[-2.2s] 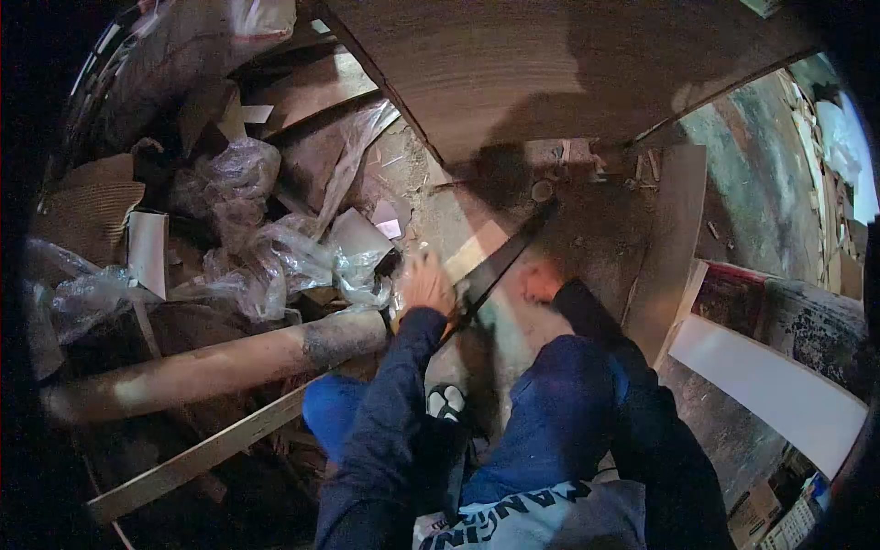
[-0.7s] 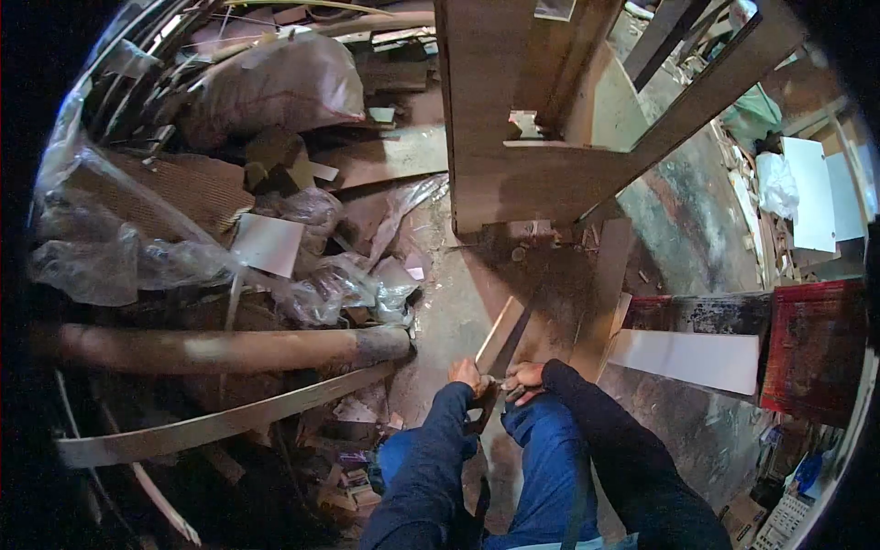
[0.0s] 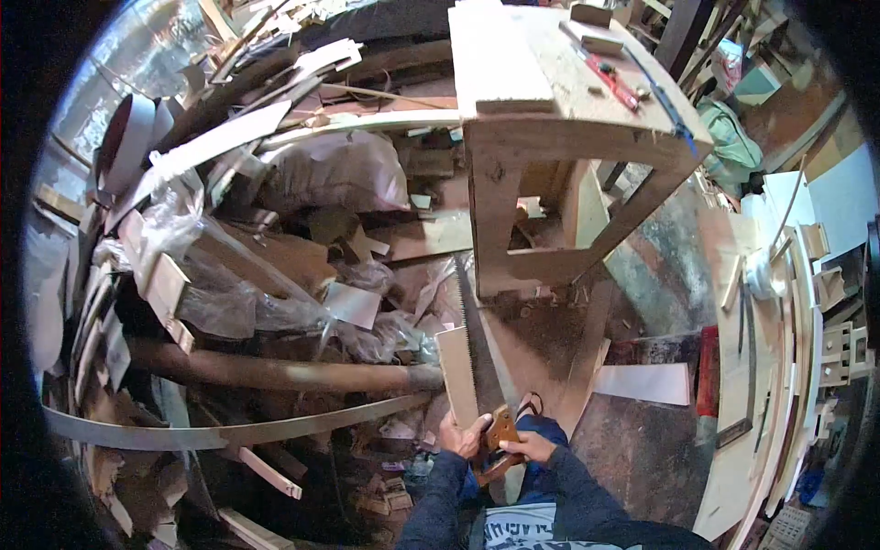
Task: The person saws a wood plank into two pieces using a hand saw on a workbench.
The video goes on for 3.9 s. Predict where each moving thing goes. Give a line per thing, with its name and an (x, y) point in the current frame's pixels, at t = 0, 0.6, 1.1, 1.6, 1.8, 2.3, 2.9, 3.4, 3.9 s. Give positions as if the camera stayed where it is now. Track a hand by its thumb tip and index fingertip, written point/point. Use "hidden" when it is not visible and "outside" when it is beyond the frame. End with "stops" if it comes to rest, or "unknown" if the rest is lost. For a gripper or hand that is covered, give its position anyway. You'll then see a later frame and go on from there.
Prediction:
hand saw with wooden handle: (483, 374) (596, 187) (700, 84) (672, 68) (675, 68) (680, 64) (732, 106) (698, 107) (659, 74)
short light wood plank: (458, 378) (543, 159) (518, 83) (528, 48) (522, 51) outside outside (500, 70) (505, 38)
left hand: (488, 415)/(475, 405) (521, 224)/(525, 218) (481, 60)/(481, 54) (508, 88)/(486, 19) (458, 112)/(455, 26) outside outside (564, 55)/(567, 44) (474, 21)/outside
right hand: (501, 441)/(496, 443) (589, 350)/(570, 336) (742, 233)/(725, 233) (711, 231)/(705, 209) (706, 234)/(706, 220) (724, 206)/(714, 202) (750, 261)/(749, 254) (738, 243)/(724, 264) (708, 193)/(701, 221)

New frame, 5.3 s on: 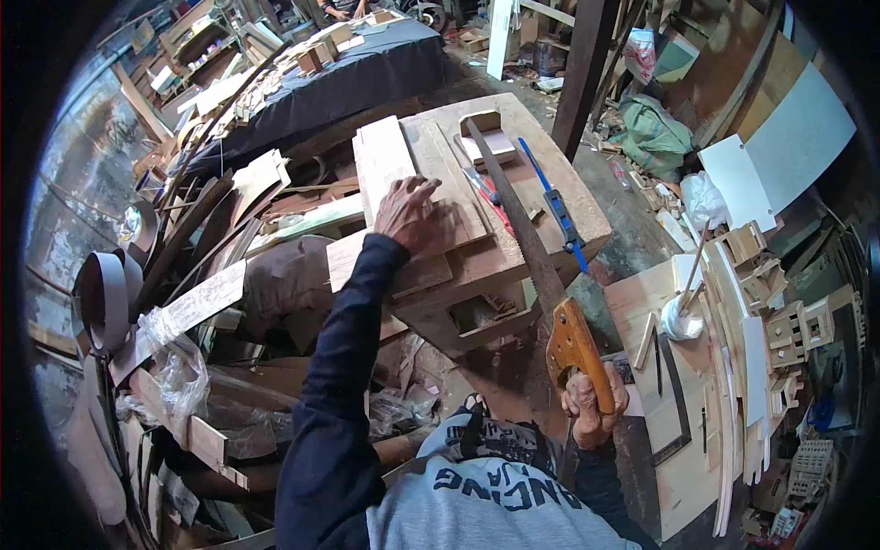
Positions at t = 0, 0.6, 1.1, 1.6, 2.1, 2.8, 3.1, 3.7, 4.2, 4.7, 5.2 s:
hand saw with wooden handle: (539, 264) (518, 300) (528, 338) (513, 323) (507, 309) (495, 291) (509, 328) (503, 300) (486, 268) (490, 281) (484, 269)
left hand: (442, 212)/(437, 184) (452, 246)/(435, 214) (453, 241)/(437, 209) (452, 242)/(441, 214) (452, 241)/(442, 216) (448, 243)/(444, 220) (448, 239)/(441, 219) (447, 237)/(439, 221) (449, 239)/(441, 222) stops
right hand: (582, 380)/(580, 387) (561, 397)/(570, 405) (565, 424)/(575, 434) (544, 409)/(560, 374) (536, 391)/(545, 359) (524, 370)/(534, 338) (537, 412)/(550, 379) (535, 376)/(545, 343) (506, 340)/(515, 311) (517, 362)/(530, 327) (504, 341)/(514, 310)

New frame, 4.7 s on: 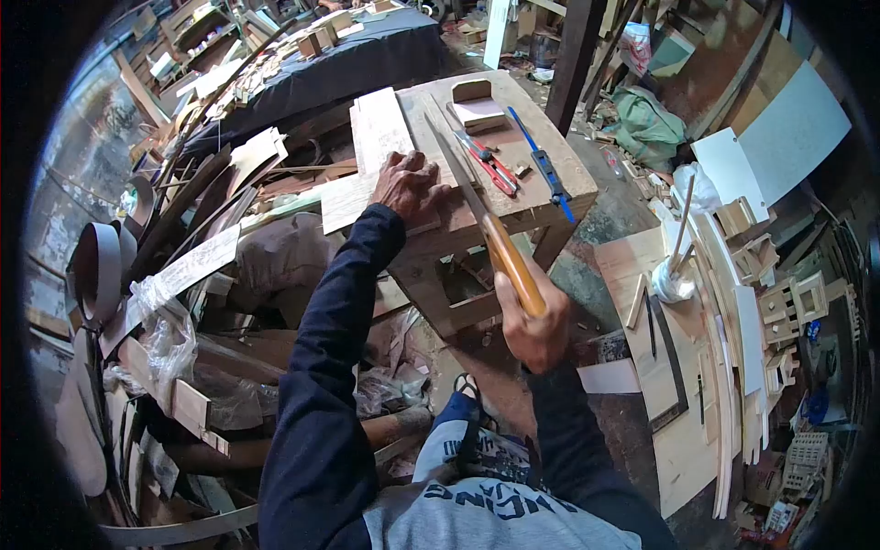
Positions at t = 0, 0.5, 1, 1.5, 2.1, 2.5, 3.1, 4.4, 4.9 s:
hand saw with wooden handle: (477, 206) (472, 197) (464, 183) (480, 219) (501, 261) (461, 176) (471, 199) (466, 187) (442, 149)
short light wood plank: (396, 190) (395, 190) (395, 189) (398, 191) (397, 189) (395, 190) (394, 190) (392, 189) (386, 170)
left hand: (439, 188)/(437, 169) (445, 190)/(434, 175) (438, 188)/(432, 170) (441, 188)/(434, 169) (435, 186)/(430, 169) (436, 184)/(430, 168) (438, 186)/(433, 172) (437, 188)/(429, 174) (431, 168)/(424, 153)
right hand: (505, 287)/(517, 255) (491, 267)/(501, 240) (483, 252)/(493, 226) (505, 293)/(516, 267) (530, 345)/(544, 311) (482, 231)/(492, 207) (494, 269)/(503, 240) (486, 249)/(494, 224) (451, 196)/(466, 167)

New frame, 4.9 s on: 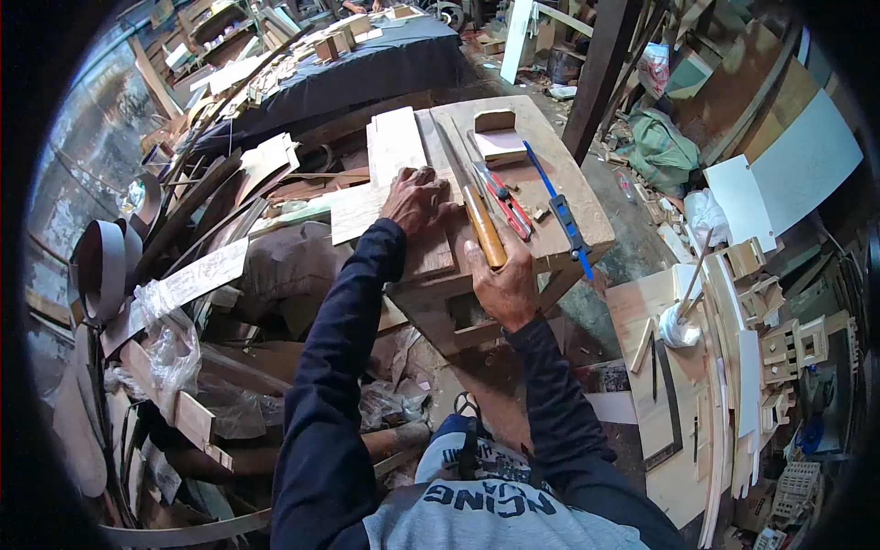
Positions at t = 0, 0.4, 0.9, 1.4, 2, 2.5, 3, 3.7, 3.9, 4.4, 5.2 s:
hand saw with wooden handle: (462, 184) (465, 184) (465, 184) (465, 184) (465, 184) (465, 184) (471, 209) (495, 279) (472, 214) (503, 294) (472, 214)
short light wood plank: (403, 203) (404, 202) (400, 205) (399, 204) (400, 204) (399, 204) (399, 227) stops
blue and black hand tool: (564, 216) (564, 216) (559, 208) (557, 205) (538, 166) (544, 176) stops
left hand: (449, 205)/(443, 188) (451, 206)/(445, 182) (451, 206)/(446, 182) (452, 205)/(446, 184) (451, 206)/(444, 182) (452, 208)/(444, 186) (449, 227)/(444, 202) (454, 230)/(448, 209) (453, 230)/(447, 208) stops
right hand: (472, 247)/(488, 214) (496, 267)/(525, 234) (571, 233)/(587, 221) (561, 228)/(577, 222) (539, 173)/(556, 168) (479, 300)/(502, 248) (484, 283)/(500, 245) (526, 383)/(538, 342) (495, 291)/(506, 252) (535, 406)/(544, 369) (501, 298)/(509, 259)

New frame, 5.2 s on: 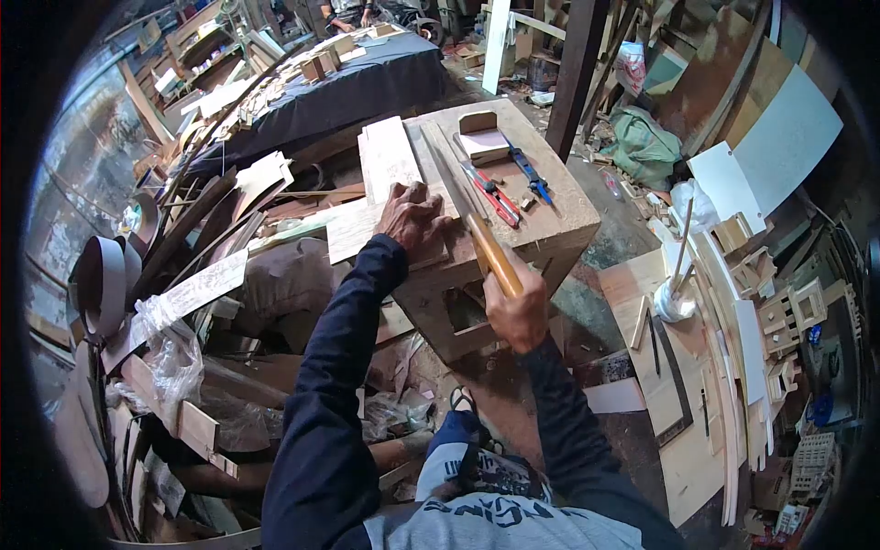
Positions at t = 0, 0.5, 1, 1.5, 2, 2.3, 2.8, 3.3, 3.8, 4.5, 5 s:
hand saw with wooden handle: (463, 206) (482, 246) (496, 273) (505, 296) (497, 276) (467, 218) (485, 251) (505, 291) (507, 298) (493, 270) (506, 295)
right hand: (496, 273)/(500, 236) (517, 324)/(522, 283) (532, 370)/(540, 331) (542, 396)/(551, 359) (537, 378)/(544, 338) (496, 298)/(502, 254) (516, 339)/(523, 296) (542, 391)/(552, 348) (544, 392)/(552, 352) (530, 366)/(535, 325) (546, 398)/(552, 359)

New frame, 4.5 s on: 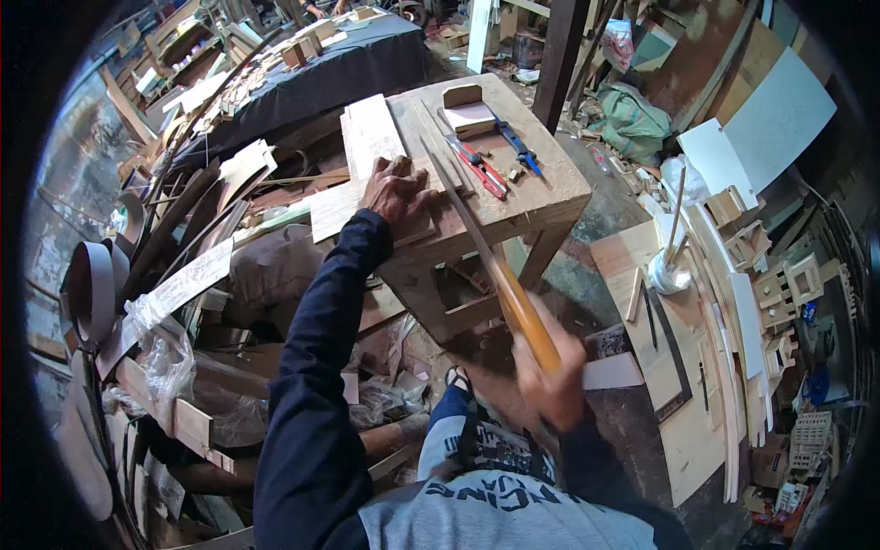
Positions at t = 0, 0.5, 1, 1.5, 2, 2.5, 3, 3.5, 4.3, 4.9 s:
hand saw with wooden handle: (481, 242) (496, 268) (495, 266) (485, 238) (460, 197) (449, 181) (452, 192) (470, 210) (455, 182) (455, 175)
right hand: (524, 339)/(528, 296) (543, 372)/(547, 330) (542, 369)/(550, 326) (528, 331)/(532, 289) (496, 272)/(498, 232) (482, 247)/(487, 207) (490, 265)/(491, 225) (506, 291)/(510, 248) (490, 257)/(496, 216) (476, 258)/(486, 212)

